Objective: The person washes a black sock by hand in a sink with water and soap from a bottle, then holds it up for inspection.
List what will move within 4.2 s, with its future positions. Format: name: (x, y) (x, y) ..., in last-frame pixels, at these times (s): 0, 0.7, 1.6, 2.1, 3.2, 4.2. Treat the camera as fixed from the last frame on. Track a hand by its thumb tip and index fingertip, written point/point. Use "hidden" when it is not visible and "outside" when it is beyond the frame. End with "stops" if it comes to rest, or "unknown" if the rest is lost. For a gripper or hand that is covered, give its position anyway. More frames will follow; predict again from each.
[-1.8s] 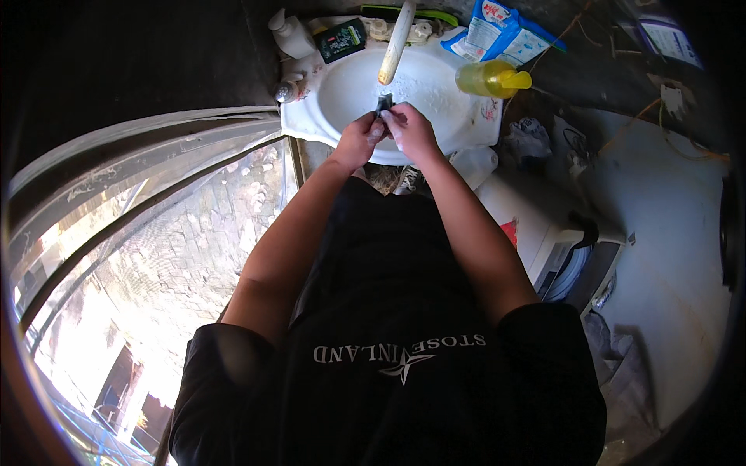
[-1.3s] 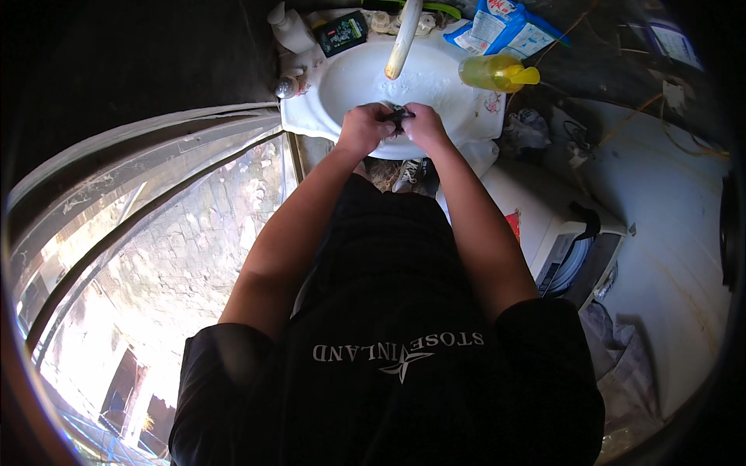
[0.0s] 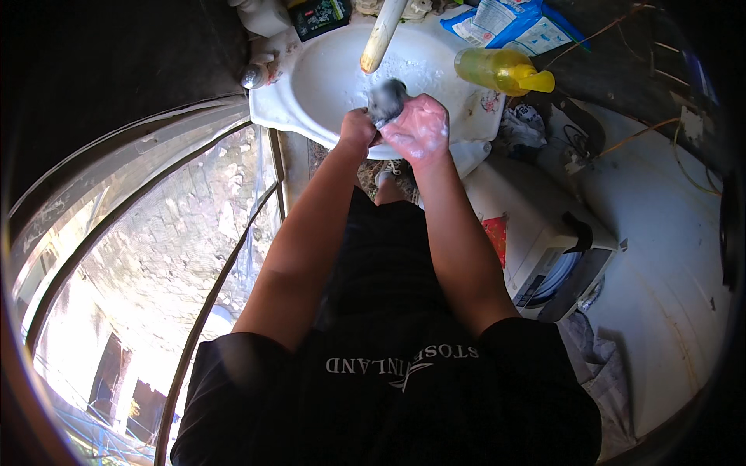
left hand: (379, 115)/(382, 116) (345, 90)/(352, 83) (380, 114)/(380, 111) (384, 111)/(379, 111) (370, 112)/(364, 105) (376, 93)/(376, 94)
right hand: (418, 91)/(397, 88) (426, 85)/(420, 85) (404, 106)/(408, 108) (396, 104)/(398, 109) (407, 108)/(398, 100) (383, 101)/(380, 90)

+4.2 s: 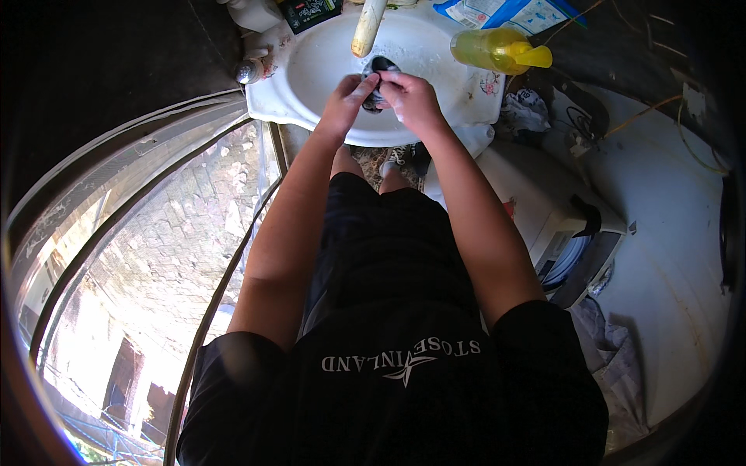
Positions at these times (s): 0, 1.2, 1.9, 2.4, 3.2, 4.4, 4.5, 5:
black sock: (377, 84) (386, 79) (395, 91) (381, 88) (385, 90) (384, 83) (378, 77) (377, 68)
left hand: (372, 80)/(372, 81) (382, 80)/(382, 77) (386, 93)/(388, 92) (366, 84)/(370, 86) (375, 101)/(362, 94) (331, 85)/(335, 71) (330, 81)/(331, 71) (336, 108)/(342, 84)
right hand: (379, 88)/(376, 77) (398, 80)/(398, 78) (402, 91)/(401, 90) (393, 89)/(399, 91) (395, 106)/(395, 102) (441, 82)/(439, 76) (435, 73)/(432, 69) (404, 66)/(416, 67)

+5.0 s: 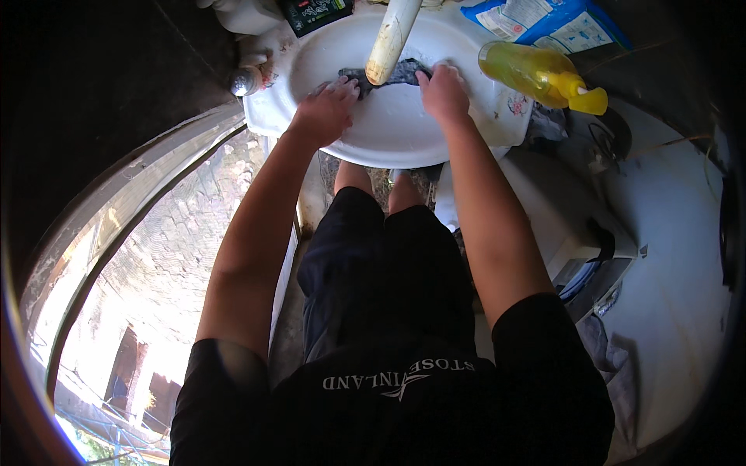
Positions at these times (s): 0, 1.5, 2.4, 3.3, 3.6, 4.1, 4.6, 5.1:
black sock: (394, 75) (386, 89) (400, 81) (399, 82) (409, 93) (387, 85) (361, 92) (354, 94)
left hand: (347, 119)/(354, 92) (352, 117)/(361, 91) (355, 115)/(369, 94) (369, 89)/(368, 57) (376, 90)/(381, 77) (348, 110)/(350, 100) (349, 125)/(351, 109) (352, 130)/(349, 119)
right hand: (423, 73)/(437, 74) (410, 78)/(414, 81) (421, 82)/(425, 83) (423, 101)/(415, 85) (456, 109)/(438, 91) (419, 85)/(432, 82) (381, 78)/(384, 78) (382, 79)/(384, 80)

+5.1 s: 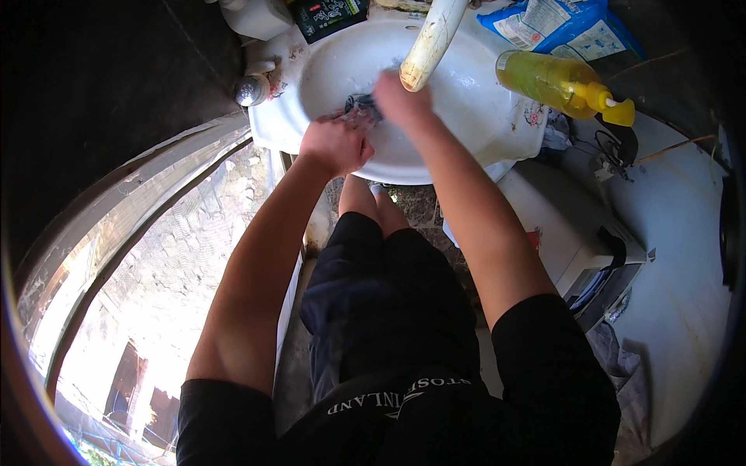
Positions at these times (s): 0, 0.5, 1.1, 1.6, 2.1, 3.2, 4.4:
black sock: (362, 107) (388, 102) (387, 102) (364, 111) (377, 104) (385, 111) (387, 111)
left hand: (362, 145)/(358, 134) (364, 145)/(364, 129) (365, 143)/(364, 129) (362, 150)/(359, 137) (364, 141)/(371, 119) (364, 144)/(363, 131) (388, 93)/(385, 105)
right hand: (391, 91)/(393, 92) (418, 90)/(418, 88) (426, 88)/(429, 90) (395, 95)/(397, 96) (391, 96)/(396, 101) (404, 103)/(407, 104) (390, 111)/(394, 122)

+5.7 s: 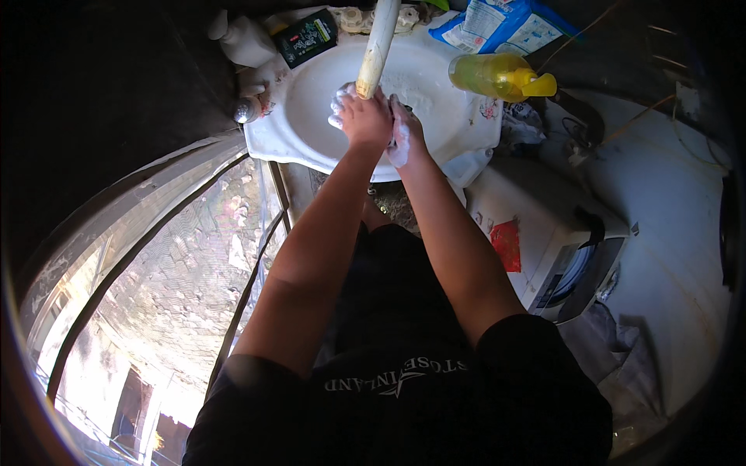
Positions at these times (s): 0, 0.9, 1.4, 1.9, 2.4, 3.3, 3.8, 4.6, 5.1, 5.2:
black sock: (390, 116) (374, 116) (378, 125) (383, 127) (375, 124) (376, 132) (354, 110) (374, 104) (391, 118) (368, 126)
left hand: (381, 90)/(368, 96) (377, 120)/(375, 112) (362, 121)/(366, 112) (365, 132)/(369, 110) (344, 124)/(339, 107) (377, 108)/(381, 110) (338, 108)/(345, 109) (367, 97)/(379, 102) (379, 98)/(391, 112) (373, 97)/(385, 111)
right hand: (402, 92)/(381, 94) (387, 118)/(387, 111) (398, 119)/(405, 119) (410, 133)/(410, 119) (420, 128)/(412, 130) (379, 90)/(379, 105) (347, 109)/(355, 115) (376, 111)/(369, 127) (390, 86)/(391, 100) (379, 96)/(381, 109)

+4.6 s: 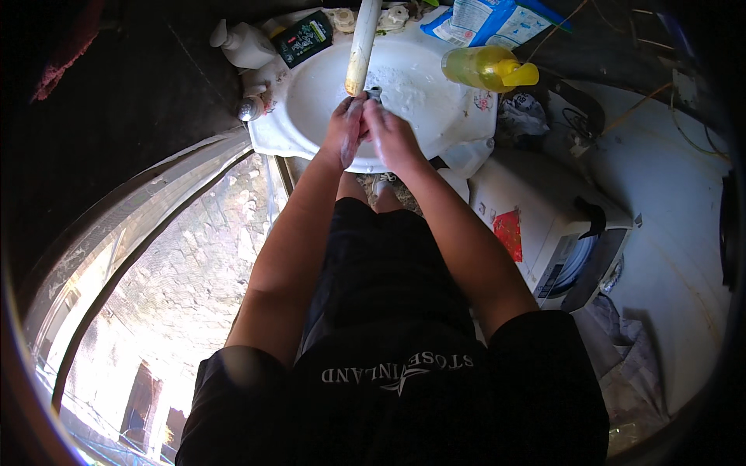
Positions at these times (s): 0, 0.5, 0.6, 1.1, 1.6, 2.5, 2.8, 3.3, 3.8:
black sock: (368, 100) (386, 113) (364, 121) (359, 104) (361, 114) (387, 113) (364, 120) (375, 116) (384, 114)
left hand: (361, 94)/(373, 97) (373, 94)/(386, 107) (368, 93)/(380, 106) (355, 100)/(375, 104) (351, 106)/(357, 110) (376, 103)/(383, 111) (378, 101)/(385, 109) (369, 102)/(381, 114) (370, 104)/(388, 108)
right hand: (370, 106)/(365, 122) (382, 82)/(385, 96) (372, 92)/(376, 104) (346, 124)/(364, 118) (370, 101)/(377, 111) (388, 94)/(385, 110) (379, 101)/(383, 119) (380, 100)/(382, 115) (388, 83)/(389, 105)

